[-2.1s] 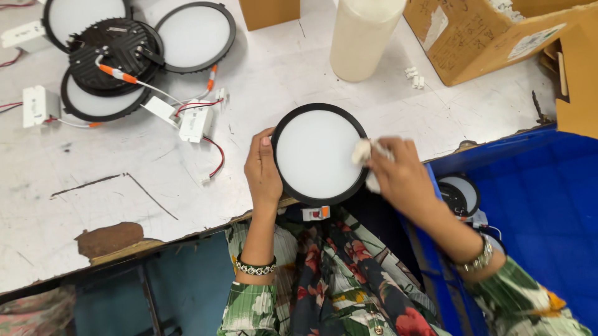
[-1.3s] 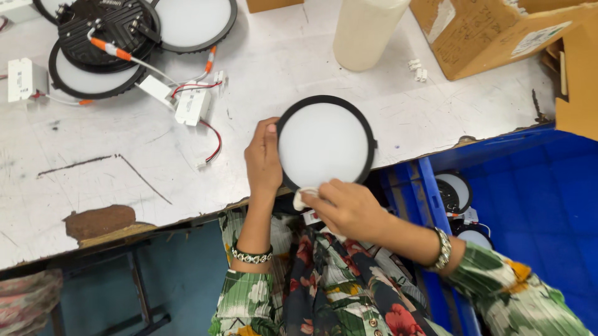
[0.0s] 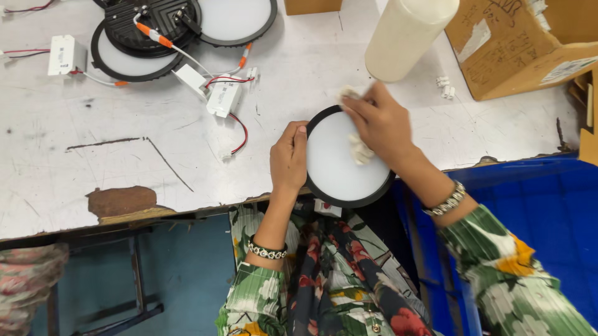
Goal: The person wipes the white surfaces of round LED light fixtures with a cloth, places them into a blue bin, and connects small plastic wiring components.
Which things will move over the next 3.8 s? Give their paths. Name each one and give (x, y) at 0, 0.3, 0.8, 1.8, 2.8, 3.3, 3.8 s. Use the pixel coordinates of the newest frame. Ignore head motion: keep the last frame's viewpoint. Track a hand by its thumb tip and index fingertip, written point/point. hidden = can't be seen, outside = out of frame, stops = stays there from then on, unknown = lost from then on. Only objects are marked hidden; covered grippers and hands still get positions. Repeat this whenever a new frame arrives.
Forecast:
round black-rimmed LED light fixture with wired driver: (348, 157) (351, 161) (347, 152) (345, 147) (348, 148) stops
white wiping cloth: (358, 135) (396, 180) (416, 143) (380, 181) (411, 169) (350, 196) (344, 192)
right hand: (343, 108)/(347, 104) (399, 173)/(395, 163) (437, 109)/(434, 102) (388, 162)/(383, 159) (415, 161)/(408, 156) (361, 196)/(353, 192) (358, 192)/(348, 190)

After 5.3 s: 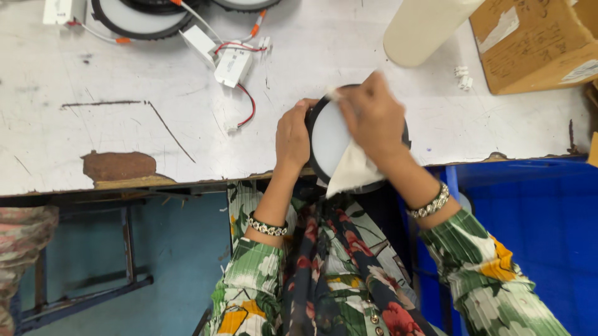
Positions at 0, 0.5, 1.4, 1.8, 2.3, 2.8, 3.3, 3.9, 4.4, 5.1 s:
round black-rimmed LED light fixture with wired driver: (353, 138) (357, 136) (354, 139) (357, 136) (357, 136) (357, 139) (359, 140) (362, 138) (357, 149) outside
white wiping cloth: (351, 163) (338, 187) (359, 171) (361, 177) (364, 178) (395, 162) (354, 185) (403, 168) (408, 174) (410, 174)
left hand: (298, 103)/(320, 107) (299, 102)/(318, 106) (299, 100)/(316, 105) (300, 95)/(317, 103) (297, 95)/(315, 102) (310, 100)/(315, 110) (315, 100)/(317, 109) (328, 102)/(323, 109) (322, 111)/(320, 113) outside
right hand: (331, 102)/(338, 98) (318, 127)/(320, 122) (332, 109)/(328, 103) (316, 128)/(320, 119) (318, 120)/(320, 112) (390, 106)/(398, 108) (358, 193)/(360, 184) (405, 103)/(415, 101) (417, 128)/(424, 126) (420, 133)/(425, 132)

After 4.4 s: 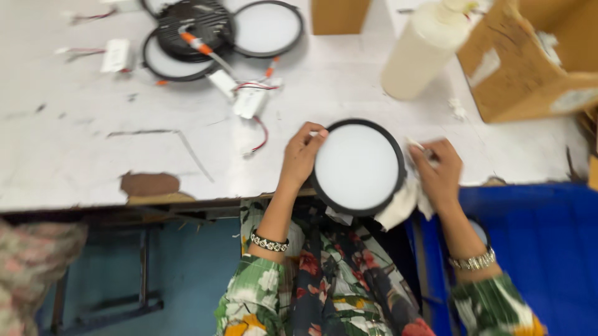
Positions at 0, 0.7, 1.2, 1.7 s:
round black-rimmed LED light fixture with wired driver: (357, 167) (24, 100) (14, 100) hidden
left hand: (325, 132)/(324, 135) outside (8, 141)/(12, 151) (178, 76)/(158, 77)

